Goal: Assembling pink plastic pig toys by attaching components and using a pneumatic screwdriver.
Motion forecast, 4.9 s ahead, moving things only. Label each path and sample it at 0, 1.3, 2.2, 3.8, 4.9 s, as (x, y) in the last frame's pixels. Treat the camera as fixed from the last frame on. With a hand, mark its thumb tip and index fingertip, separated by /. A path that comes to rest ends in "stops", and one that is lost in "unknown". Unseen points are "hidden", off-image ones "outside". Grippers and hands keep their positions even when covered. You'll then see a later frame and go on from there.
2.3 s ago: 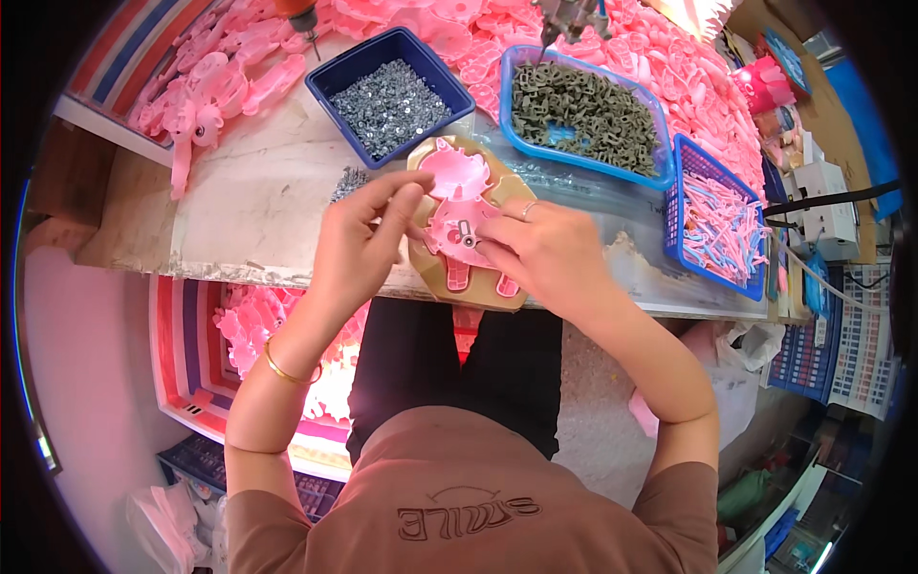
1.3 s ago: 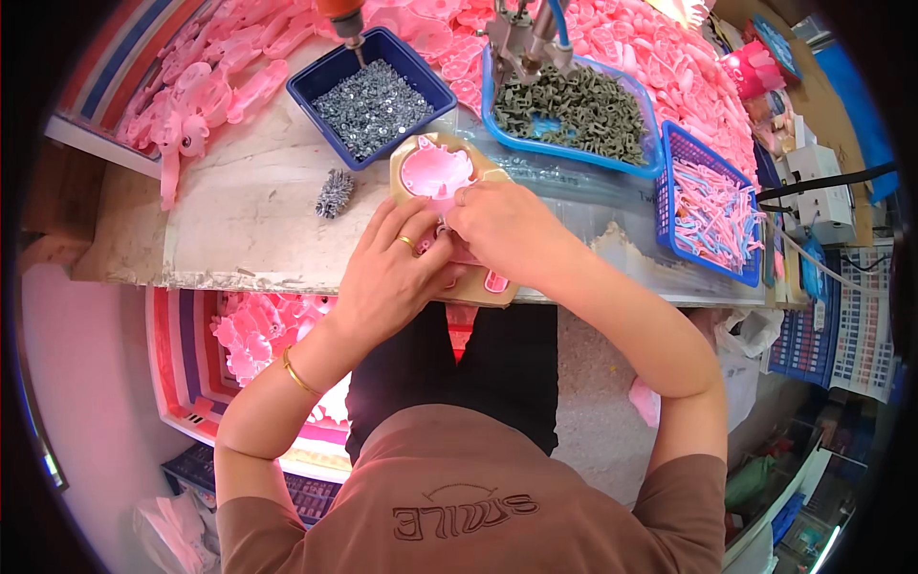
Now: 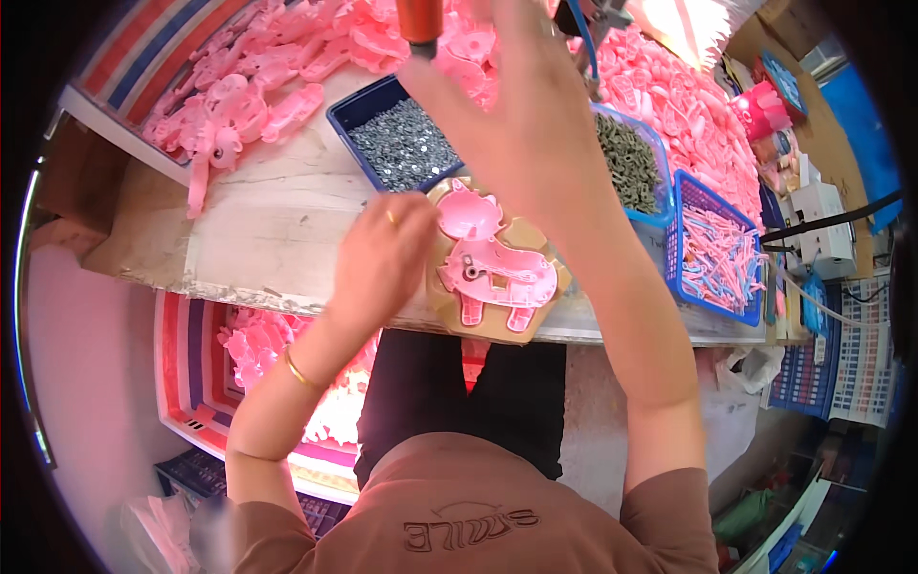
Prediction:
orange electric screwdriver: (419, 17) (553, 53) (617, 142) outside outside
black pneumatic screwdriver with blue hose: (600, 17) (600, 17) (600, 17) (604, 70) (607, 104)
left hand: (433, 238)/(432, 217) (486, 232)/(480, 220) (502, 300)/(506, 276) (485, 306)/(497, 273) (482, 301)/(496, 274)
right hand: (413, 64)/(459, 2) (450, 91)/(456, 75) (539, 192)/(537, 171) outside (642, 25)/outside

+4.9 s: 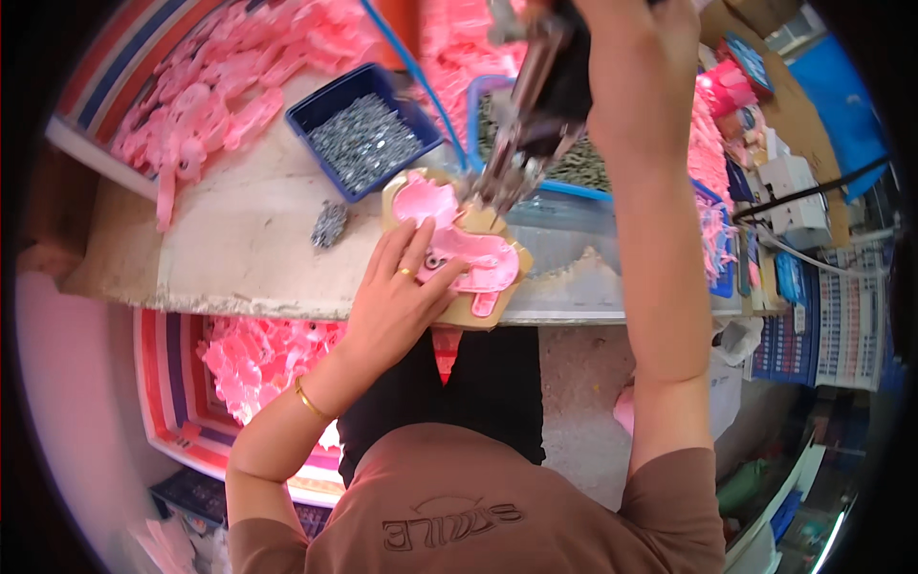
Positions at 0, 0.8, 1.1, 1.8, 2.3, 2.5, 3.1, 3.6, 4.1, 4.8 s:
black pneumatic screwdriver with blue hose: (548, 86) (492, 25) stops
pink pig body shell: (178, 161) (178, 161) (178, 161) (178, 161) (178, 161) (178, 161) (178, 161) (169, 174) (420, 198) (456, 246)
pink pig leg piece: hidden hidden (593, 150) (469, 283) (492, 272) (485, 279) hidden hidden (483, 305) (483, 305)
pink pig leg piece: hidden hidden hidden hidden (583, 44) (520, 150) (432, 285) (431, 293) stops
left hand: (449, 293)/(460, 265) (277, 382)/(269, 332) (438, 303)/(443, 244) (450, 322)/(458, 279) (477, 337)/(493, 296) (473, 343)/(489, 306) (307, 273)/(305, 249) (171, 214)/(168, 206) (368, 260)/(380, 234) (465, 292)/(458, 223)
right hand: (574, 5)/outside (621, 119)/(614, 107) (606, 167)/(608, 147) (569, 55)/(569, 40) (585, 48)/(587, 42) (542, 165)/(530, 138) (452, 317)/(437, 282) (462, 303)/(449, 278) (470, 268)/(458, 243) (503, 297)/(498, 242)

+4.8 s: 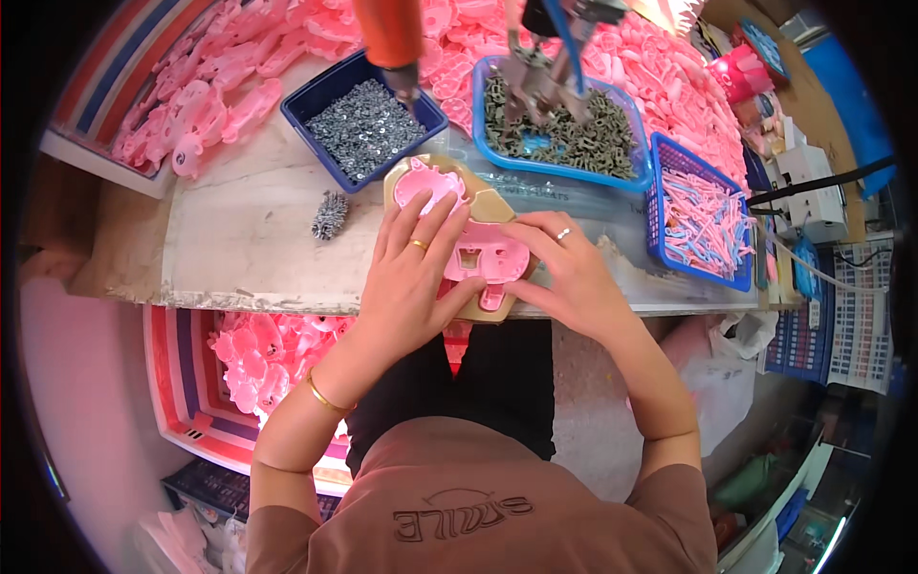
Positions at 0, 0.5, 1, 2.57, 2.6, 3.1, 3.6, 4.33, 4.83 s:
pink pig body shell: (462, 234) (463, 233) hidden (454, 215) (454, 215) (454, 215) (454, 215) (438, 216) (436, 215)
grey ring connector: hidden hidden hidden (505, 260) (504, 260) (498, 271) (467, 264) (439, 249) (439, 247)
thin pink linkage rod: hidden hidden hidden (529, 267) (529, 265) (522, 272) (483, 262) hidden hidden
right hand: (512, 286)/(506, 229) (515, 252)/(507, 216) (539, 126)/(538, 125) (549, 284)/(544, 270) (546, 282)/(541, 268) (536, 290)/(529, 268) (489, 269)/(482, 250) (448, 265)/(457, 244) (451, 261)/(461, 250)

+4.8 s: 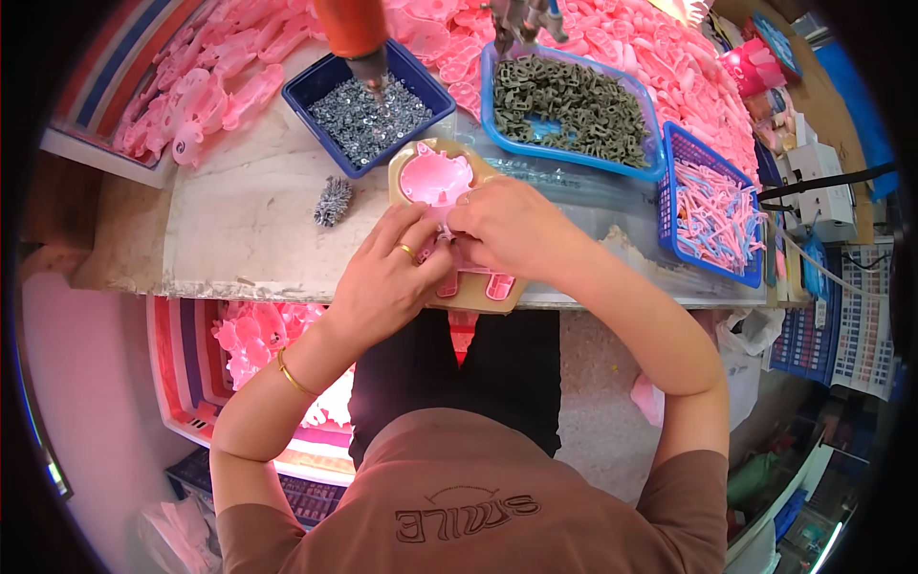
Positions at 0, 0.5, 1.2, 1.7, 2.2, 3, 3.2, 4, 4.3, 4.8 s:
orange electric screwdriver: (353, 26) (353, 26) (353, 26) (356, 3) outside (543, 3) (574, 21) (600, 92) (600, 101) (564, 65)
black pneumatic screwdriver with blue hose: (525, 20) (525, 20) (525, 20) (525, 20) (525, 20) (525, 20) (525, 20) (525, 20) (525, 20) (558, 25)
pink pig body shell: (443, 201) (462, 217) (462, 215) (456, 224) (456, 224) (456, 224) (456, 224) (474, 219) stops
left hand: (429, 275)/(442, 249) (431, 273)/(443, 247) (434, 271)/(443, 245) (420, 216)/(414, 199) (382, 147)/(370, 141) (468, 215)/(469, 200) (484, 236)/(486, 221) (489, 268)/(491, 236) stops
right hand: (459, 248)/(469, 237) (502, 249)/(509, 235) (500, 248)/(510, 239) outside (350, 11)/outside (387, 54)/(401, 48) (430, 62)/(434, 65) (513, 142)/(506, 129) (511, 155)/(514, 153) (484, 128)/(489, 91)

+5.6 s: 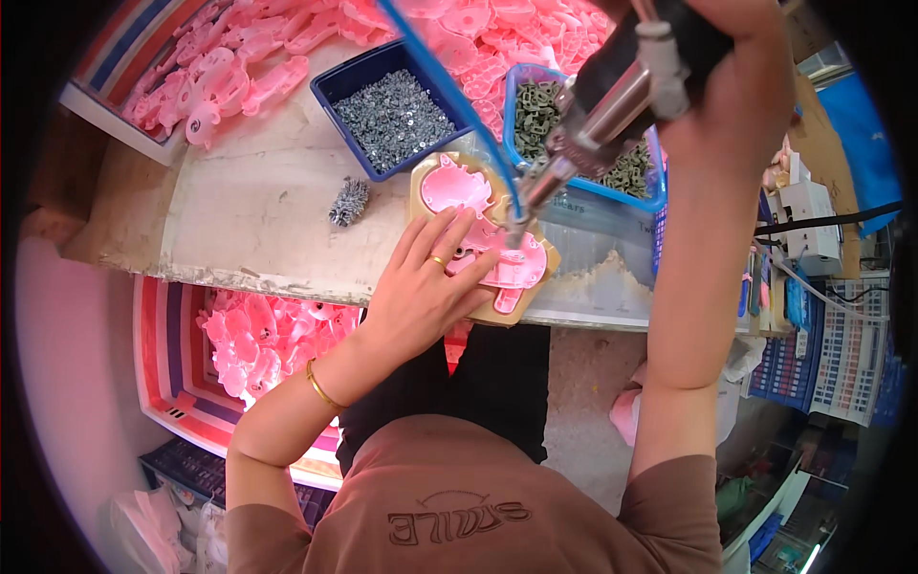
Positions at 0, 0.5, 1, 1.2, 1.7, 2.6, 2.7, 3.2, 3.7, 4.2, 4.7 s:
black pneumatic screwdriver with blue hose: (638, 79) (581, 134) (662, 74) (637, 102) (564, 130) (675, 70) (696, 70) outside stops
pink pig body shell: (483, 234) (491, 238) (486, 238) (490, 245) (492, 250) (485, 229) (485, 229) (472, 255) hidden hidden hidden
pink pig leg piece: (506, 300) (506, 300) (506, 300) (506, 300) (506, 300) (506, 300) (506, 300) (506, 328) hidden hidden hidden
pink pig leg piece: (461, 291) (461, 291) (461, 291) (461, 291) (461, 291) (461, 291) (461, 291) (454, 327) hidden hidden hidden
grey ring connector: (462, 247) (462, 247) (462, 247) (462, 247) (462, 247) (462, 247) (462, 247) (445, 273) hidden hidden hidden
thin pink linkage rod: (498, 255) (498, 255) (498, 255) (498, 255) (498, 255) (498, 255) (498, 255) (487, 279) hidden hidden hidden
left hand: (484, 294)/(495, 254) (486, 289)/(493, 255) (466, 267)/(465, 249) (467, 240)/(461, 237) (448, 228)/(465, 213) (399, 212)/(393, 199) (437, 249)/(436, 230) (419, 322)/(449, 303) (270, 393)/(261, 333) (459, 331)/(478, 311) (515, 265)/(533, 222)

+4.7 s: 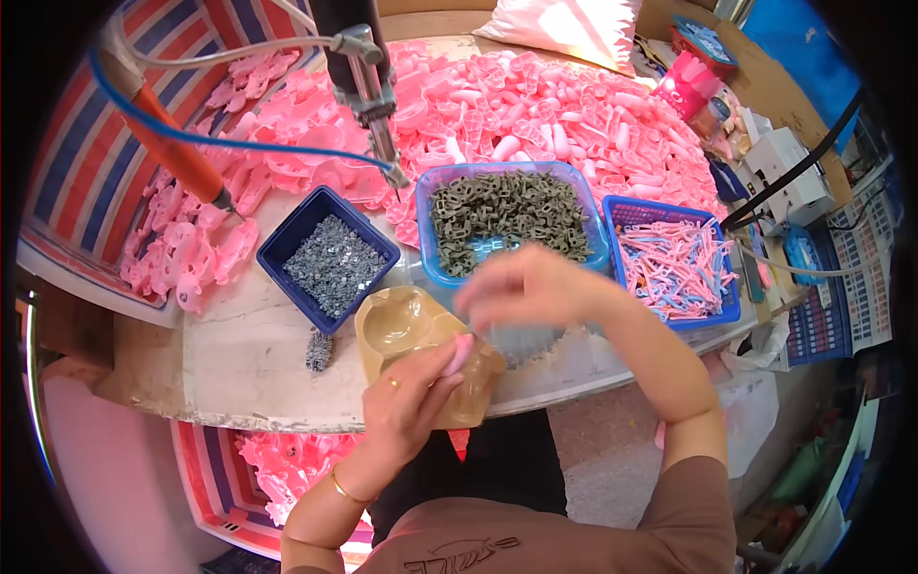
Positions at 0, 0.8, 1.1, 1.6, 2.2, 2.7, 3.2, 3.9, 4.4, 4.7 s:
pink pig body shell: hidden hidden hidden hidden hidden hidden hidden hidden (222, 261) (291, 316)
pink pig leg piece: (458, 356) (445, 394) (452, 403) (443, 397) (449, 401) (450, 396) (465, 380) (450, 405) stops
pink pig leg piece: hidden hidden hidden hidden hidden hidden (478, 179) (422, 399) stops
left hand: (458, 377)/(455, 341) (440, 411)/(438, 386) (440, 414)/(439, 393) (441, 419)/(433, 393) (451, 417)/(448, 393) (460, 427)/(465, 407) (469, 426)/(480, 403) (335, 376)/(328, 358) (225, 289)/(220, 274) (293, 375)/(288, 358)
right hand: (475, 305)/(466, 299) (525, 128)/(523, 110) (481, 140)/(477, 130) (465, 118)/(463, 105) (392, 151)/(396, 144) (415, 130)/(417, 124) (506, 154)/(486, 141) (412, 376)/(428, 350) (425, 364)/(431, 355) (444, 329)/(448, 331)

